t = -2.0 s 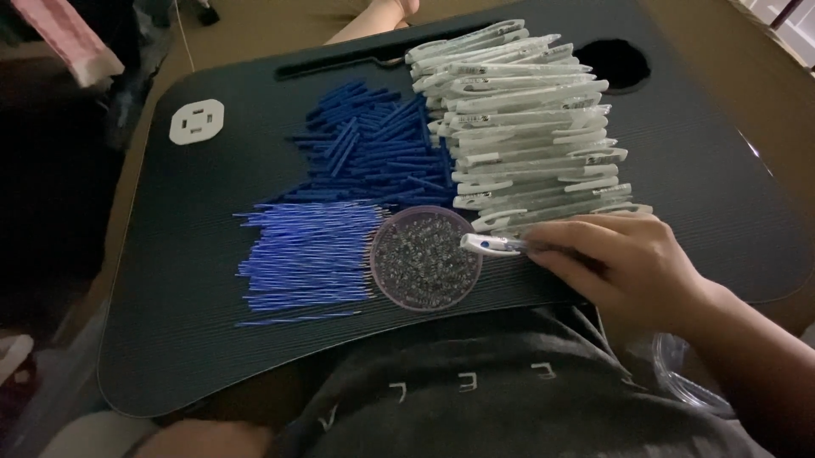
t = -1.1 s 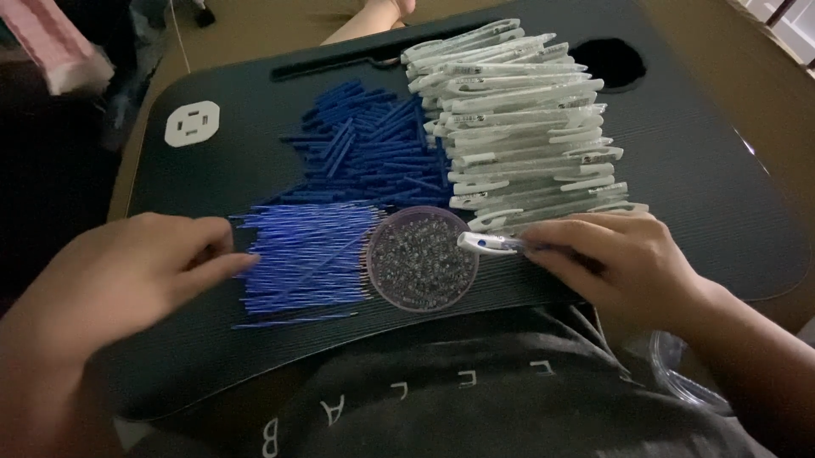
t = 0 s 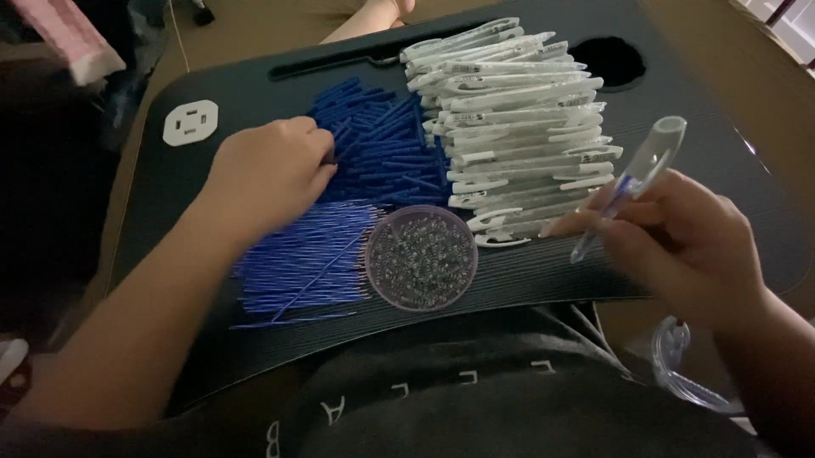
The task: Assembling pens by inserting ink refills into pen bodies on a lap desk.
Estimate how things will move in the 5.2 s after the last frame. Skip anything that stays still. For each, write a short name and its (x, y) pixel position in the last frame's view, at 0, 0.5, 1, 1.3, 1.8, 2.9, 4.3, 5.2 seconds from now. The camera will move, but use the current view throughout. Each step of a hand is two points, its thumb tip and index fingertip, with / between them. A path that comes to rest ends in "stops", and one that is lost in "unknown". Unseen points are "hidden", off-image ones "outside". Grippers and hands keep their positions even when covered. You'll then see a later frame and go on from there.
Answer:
clear pen body with white clip: (629, 187) (564, 223) (545, 262) (536, 297) (684, 327) hidden hidden hidden
clear pen body with white clip: (570, 219) (570, 219) (570, 219) (570, 219) (570, 219) (594, 242) (554, 295) (594, 241)
dark blue pen plunger: hidden (402, 191) (447, 258) (485, 293) (632, 318) hidden hidden hidden
left hand: (326, 163)/(315, 161) (358, 212)/(362, 198) (417, 272)/(422, 259) (455, 294)/(456, 277) (470, 299)/(485, 254) (419, 276)/(430, 254) (441, 304)/(435, 304) (378, 258)/(367, 260)
right hand: (604, 235)/(623, 240) (600, 227)/(580, 222) (585, 265)/(561, 264) (572, 308)/(564, 286) (667, 336)/(640, 299) (612, 225)/(617, 243) (572, 324)/(548, 288) (597, 268)/(604, 263)

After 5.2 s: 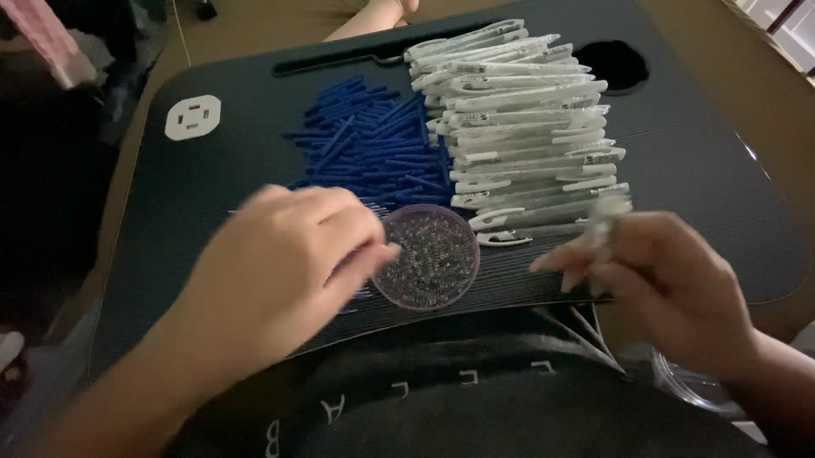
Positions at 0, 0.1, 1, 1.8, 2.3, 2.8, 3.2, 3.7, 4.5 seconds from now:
clear pen body with white clip: (602, 242) (631, 231) (587, 265) (593, 235) (587, 261) (620, 216) (609, 223) (596, 226) (573, 263)
dark blue pen plunger: hidden hidden hidden hidden hidden hidden hidden (361, 135) (480, 250)
thin blue ink refill: hidden hidden (375, 246) (439, 249) (514, 250) hidden hidden hidden hidden
left hand: (383, 256)/(372, 258) (335, 257)/(316, 250) (324, 277)/(324, 286) (392, 262)/(405, 250) (503, 353)/(511, 200) (317, 157)/(314, 149) (317, 160)/(310, 150) (343, 146)/(338, 143) (441, 260)/(456, 249)
right hand: (602, 269)/(610, 264) (611, 266)/(628, 251) (580, 277)/(578, 254) (607, 233)/(601, 230) (579, 273)/(569, 253) (607, 249)/(618, 234) (601, 252)/(598, 227) (595, 258)/(592, 230) (589, 280)/(575, 255)

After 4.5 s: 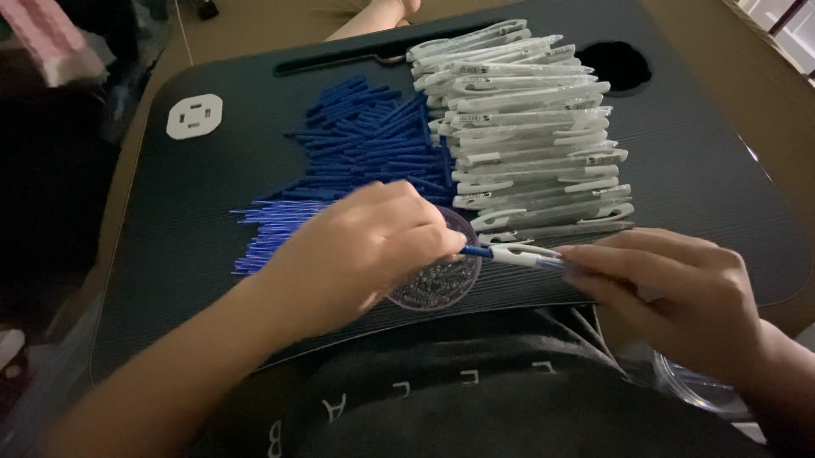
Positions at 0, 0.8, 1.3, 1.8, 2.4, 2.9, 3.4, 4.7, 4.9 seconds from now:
clear pen body with white clip: (570, 265) (612, 311) hidden hidden hidden hidden hidden hidden hidden
clear pen body with white clip: (555, 233) (555, 233) (555, 233) (555, 233) (570, 249) (569, 260) (560, 266) (622, 276) (576, 266)
dark blue pen plunger: (479, 252) (558, 309) hidden hidden hidden hidden hidden hidden hidden
thin blue ink refill: (292, 317) (292, 317) (292, 317) hidden hidden hidden hidden (384, 293) (404, 286)
left hand: (440, 261)/(455, 251) (519, 287)/(534, 269) (493, 260)/(526, 261) (455, 196)/(485, 199) (441, 260)/(452, 246) (444, 247)/(440, 248) (467, 264)/(466, 259) (362, 327)/(372, 296) (382, 325)/(397, 293)
right hand: (588, 282)/(574, 257) (678, 356)/(636, 315) unknown

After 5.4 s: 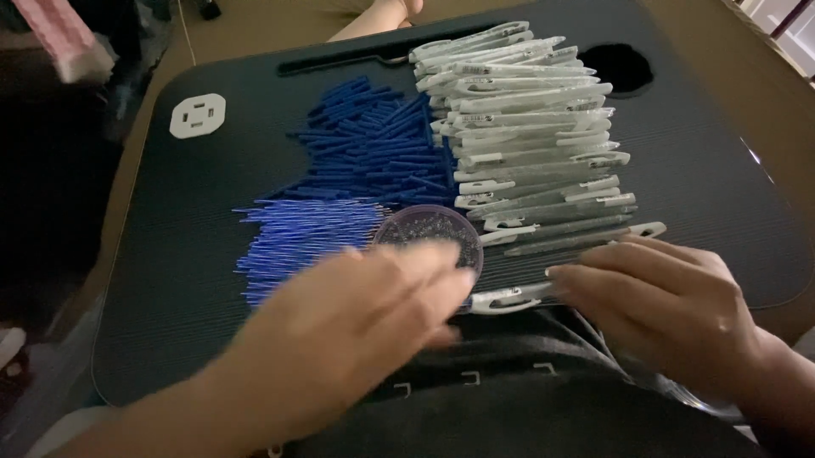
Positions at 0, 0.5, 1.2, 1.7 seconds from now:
clear pen body with white clip: (550, 294) (639, 270) (592, 260) (568, 261)
dark blue pen plunger: hidden hidden (326, 152) (447, 248)
left hand: (448, 362)/(462, 279) (261, 187)/(265, 172) (299, 180)/(297, 167) (412, 271)/(423, 249)
right hand: (573, 300)/(568, 280) (595, 276)/(596, 256) (605, 270)/(591, 253) (609, 284)/(583, 259)

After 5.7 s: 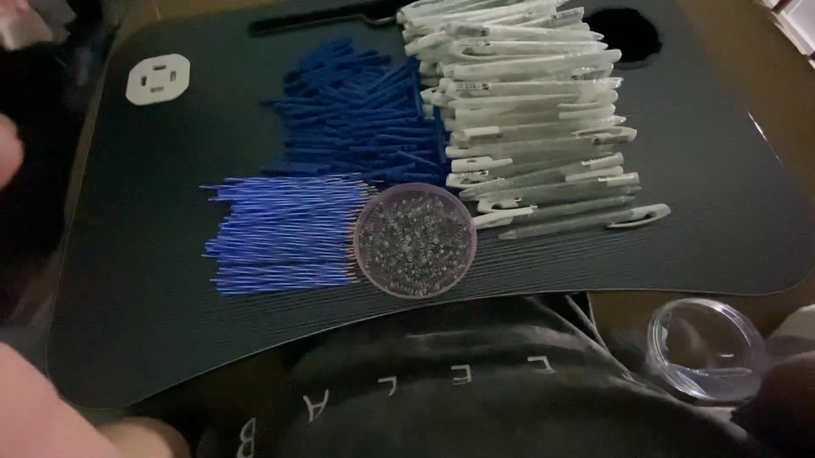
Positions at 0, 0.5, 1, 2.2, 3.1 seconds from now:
clear pen body with white clip: (586, 224) (586, 224) (626, 284) (686, 259) (590, 359)
left hand: (67, 192)/(93, 179) (145, 207)/(153, 215) (381, 332)/(368, 250) (458, 293)/(466, 276) (507, 363)/(513, 315)

